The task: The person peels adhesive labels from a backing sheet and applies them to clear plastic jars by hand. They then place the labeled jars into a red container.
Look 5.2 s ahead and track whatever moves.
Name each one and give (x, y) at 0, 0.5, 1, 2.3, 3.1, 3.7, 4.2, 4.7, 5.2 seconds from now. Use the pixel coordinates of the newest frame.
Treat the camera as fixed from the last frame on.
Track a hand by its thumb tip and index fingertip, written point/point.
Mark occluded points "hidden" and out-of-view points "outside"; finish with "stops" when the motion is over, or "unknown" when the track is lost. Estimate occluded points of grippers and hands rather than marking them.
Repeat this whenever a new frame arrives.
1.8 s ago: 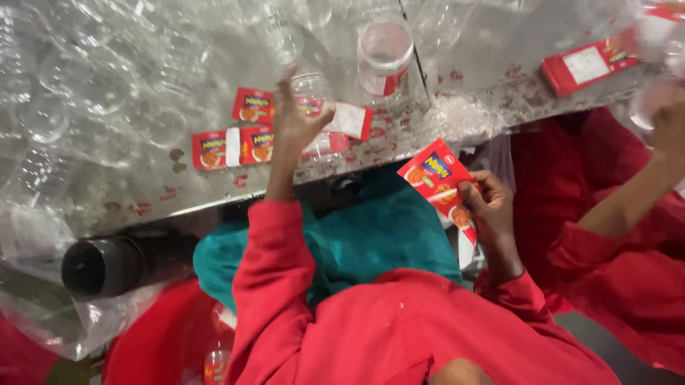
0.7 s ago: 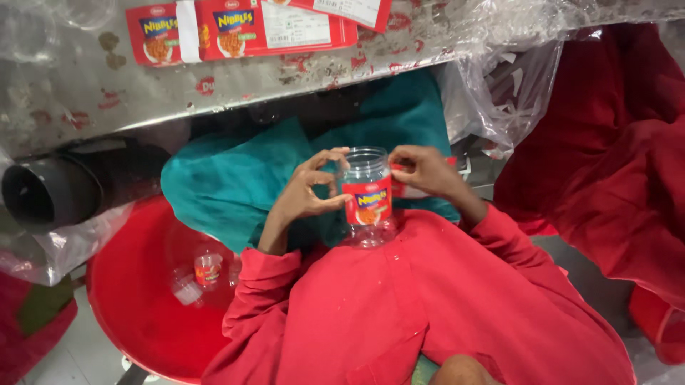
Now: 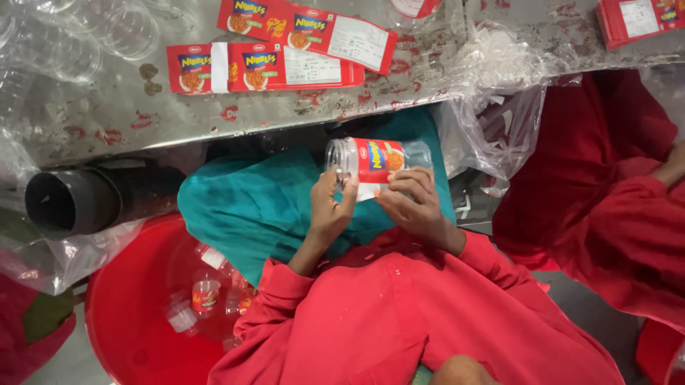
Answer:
clear plastic jar: (377, 163) (360, 175) outside outside stops
red Nibbles label: (378, 161) (376, 178) (506, 14) (493, 10) stops
red Nibbles label: (307, 30) (307, 30) (314, 23) (363, 109) (321, 180) (340, 205) (346, 206) (385, 200) (374, 188)
white backing paper strip: hidden hidden hidden hidden hidden (423, 171) (411, 171) (519, 107) hidden
left hand: (352, 179)/(346, 183) (353, 176)/(349, 175) (380, 75)/(379, 45) (395, 163)/(397, 156) (270, 166)/(271, 151) (391, 179)/(393, 172) (392, 176)/(400, 168) (392, 179)/(395, 177) (385, 159)/(392, 164)
right hand: (377, 196)/(382, 187) (381, 197)/(391, 149) (450, 33)/outside (406, 168)/(406, 153) (375, 200)/(372, 184) (410, 177)/(411, 165) (406, 173)/(409, 163) (511, 118)/(508, 119) (400, 184)/(392, 169)

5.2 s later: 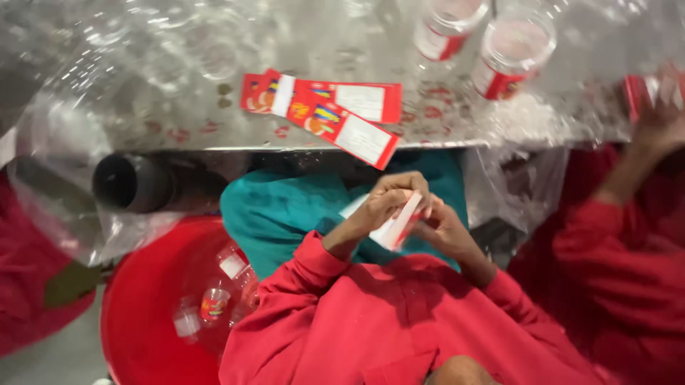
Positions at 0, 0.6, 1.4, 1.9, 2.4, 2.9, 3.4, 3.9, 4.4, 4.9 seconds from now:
clear plastic jar: hidden outside (317, 45) (398, 230) (405, 237) (424, 183) (405, 196) (400, 203) (402, 199) (399, 195)
red Nibbles label: (394, 219) (453, 182) (497, 169) (441, 242) (427, 233) (421, 177) (411, 192) (407, 198) (408, 193) (408, 191)
banded stack of red labels: (319, 110) (326, 94) stops
left hand: (407, 194)/(413, 200) (357, 134)/(351, 93) (305, 80)/(292, 62) (386, 246)/(372, 236) (383, 244)/(377, 238) (384, 206)/(380, 204) (385, 203)/(379, 208) (389, 206)/(379, 212) (386, 201)/(382, 207) (388, 199)/(383, 206)
right hand: (417, 222)/(411, 208) (476, 181)/(470, 177) (523, 175)/(520, 171) (437, 241)/(433, 237) (433, 235)/(434, 232) (422, 216)/(459, 178) (407, 226)/(412, 220) (410, 236)/(415, 231) (402, 227)/(409, 224) (409, 214)/(415, 211)

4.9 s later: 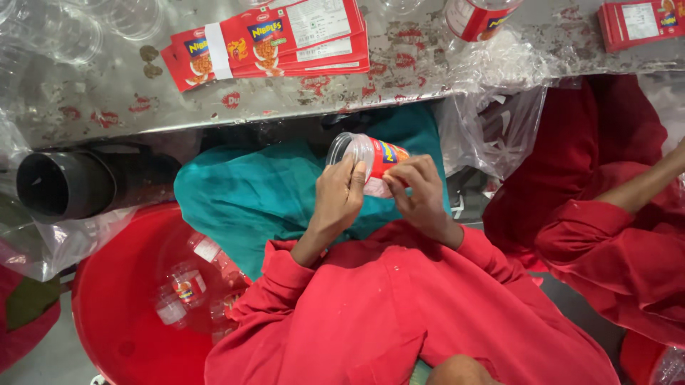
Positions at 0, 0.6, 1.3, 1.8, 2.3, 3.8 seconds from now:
clear plastic jar: (375, 165) (480, 153) outside outside stops
red Nibbles label: (385, 163) (488, 178) outside outside stops
red Nibbles label: hidden hidden hidden (290, 51) outside (333, 176)
left hand: (362, 164)/(357, 172) (414, 143)/(397, 115) (415, 33)/outside (344, 67)/(356, 4) (345, 11)/(343, 3) (383, 165)/(386, 152)
right hand: (386, 178)/(392, 175) (416, 178)/(458, 127) (462, 27)/outside (459, 107)/(471, 86) (436, 119)/(440, 102) (402, 172)/(400, 161)

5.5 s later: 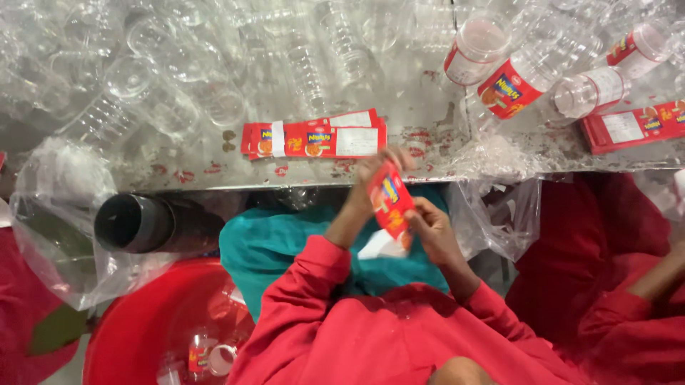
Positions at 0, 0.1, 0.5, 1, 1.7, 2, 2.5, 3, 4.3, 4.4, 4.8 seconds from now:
clear plastic jar: (308, 77) (308, 77) (347, 144) (382, 259) (387, 241) (392, 211) (377, 220) (409, 69) (421, 76) stops
red Nibbles label: (391, 209) (410, 218) (483, 227) (409, 281) (378, 238) (386, 215) (382, 224) (411, 88) stops
red Nibbles label: hidden hidden hidden hidden hidden hidden hidden hidden (341, 115) (336, 107) (407, 201)
left hand: (377, 159)/(384, 158) (335, 116)/(337, 102) (322, 167)/(309, 150) (368, 282)/(357, 278) (355, 247)/(353, 236) (366, 229)/(360, 235) (369, 216)/(359, 221) (408, 87)/(412, 73) (341, 112)/(339, 113) (331, 103)/(329, 105) (398, 181)/(396, 182)
right hand: (410, 220)/(406, 207) (425, 209)/(420, 207) (495, 222)/(494, 225) (414, 275)/(414, 273) (395, 260)/(400, 223) (386, 247)/(401, 232) (400, 223)/(413, 211) (418, 221)/(423, 210) (412, 231)/(413, 225) (412, 230)/(413, 224) (413, 208)/(425, 183)

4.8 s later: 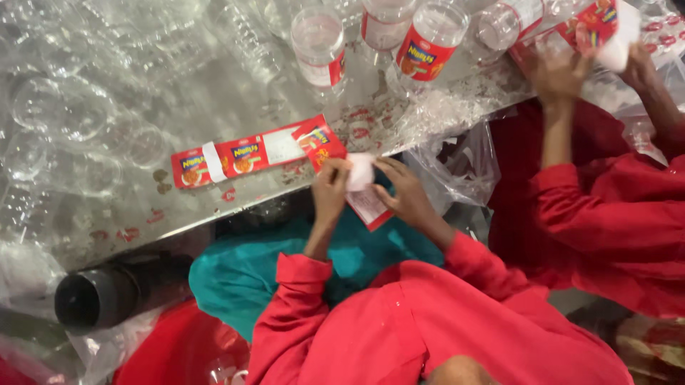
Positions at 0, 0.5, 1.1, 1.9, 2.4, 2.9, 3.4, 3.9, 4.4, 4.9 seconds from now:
red Nibbles label: (362, 184) (108, 315) (266, 255) (334, 214) (300, 220) (363, 222) (359, 218) (357, 217) (355, 220) (344, 211)
red Nibbles label: (321, 145) (313, 162) (265, 120) (262, 127) stops
white backing paper strip: hidden hidden hidden (403, 161) (358, 207) hidden hidden hidden hidden hidden
left hand: (347, 166)/(346, 168) (86, 344)/(38, 361) (303, 216)/(297, 218) (330, 212)/(331, 210) (265, 229)/(234, 220) (360, 220)/(357, 216) (354, 221)/(356, 212) (353, 220)/(354, 216) (354, 221)/(355, 218) (329, 208)/(337, 203)
right hand: (370, 190)/(373, 161) (319, 168)/(307, 136) (291, 153)/(285, 141) (402, 155)/(400, 155) (360, 226)/(356, 213) (372, 214)/(371, 208) (375, 211)/(375, 203) (374, 213)/(375, 204) (369, 211)/(372, 208) (450, 146)/(452, 135)

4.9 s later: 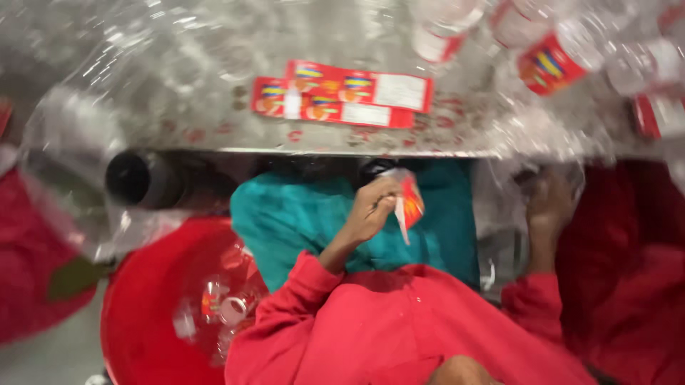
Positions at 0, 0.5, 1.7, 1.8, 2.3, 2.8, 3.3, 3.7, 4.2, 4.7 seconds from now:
clear plastic jar: hidden hidden (403, 254) (402, 255) (404, 241) (404, 202) (391, 211) (478, 87) (480, 73) (480, 73)
red Nibbles label: (406, 203) (435, 191) (423, 261) (423, 261) (400, 236) (404, 202) (402, 217) (469, 109) (472, 95) (472, 95)
red Nibbles label: (359, 86) (359, 86) (359, 86) (359, 86) (359, 86) (359, 86) (359, 86) (359, 86) (350, 104) (357, 95)
left hand: (393, 196)/(402, 194) (281, 34)/outside (384, 260)/(375, 258) (383, 259)/(375, 258) (376, 239)/(370, 218) (383, 213)/(377, 216) (386, 215)/(372, 219) (416, 128)/(415, 100) (386, 125)/(410, 102) (395, 123)/(386, 110)
right hand: (531, 180)/(539, 170) (460, 178)/(457, 174) (433, 256)/(434, 252) (435, 254)/(435, 251) (420, 240)/(421, 207) (398, 235)/(402, 229) (401, 234)/(418, 196) (459, 137)/(513, 107) (458, 182)/(466, 168) (417, 180)/(416, 171)

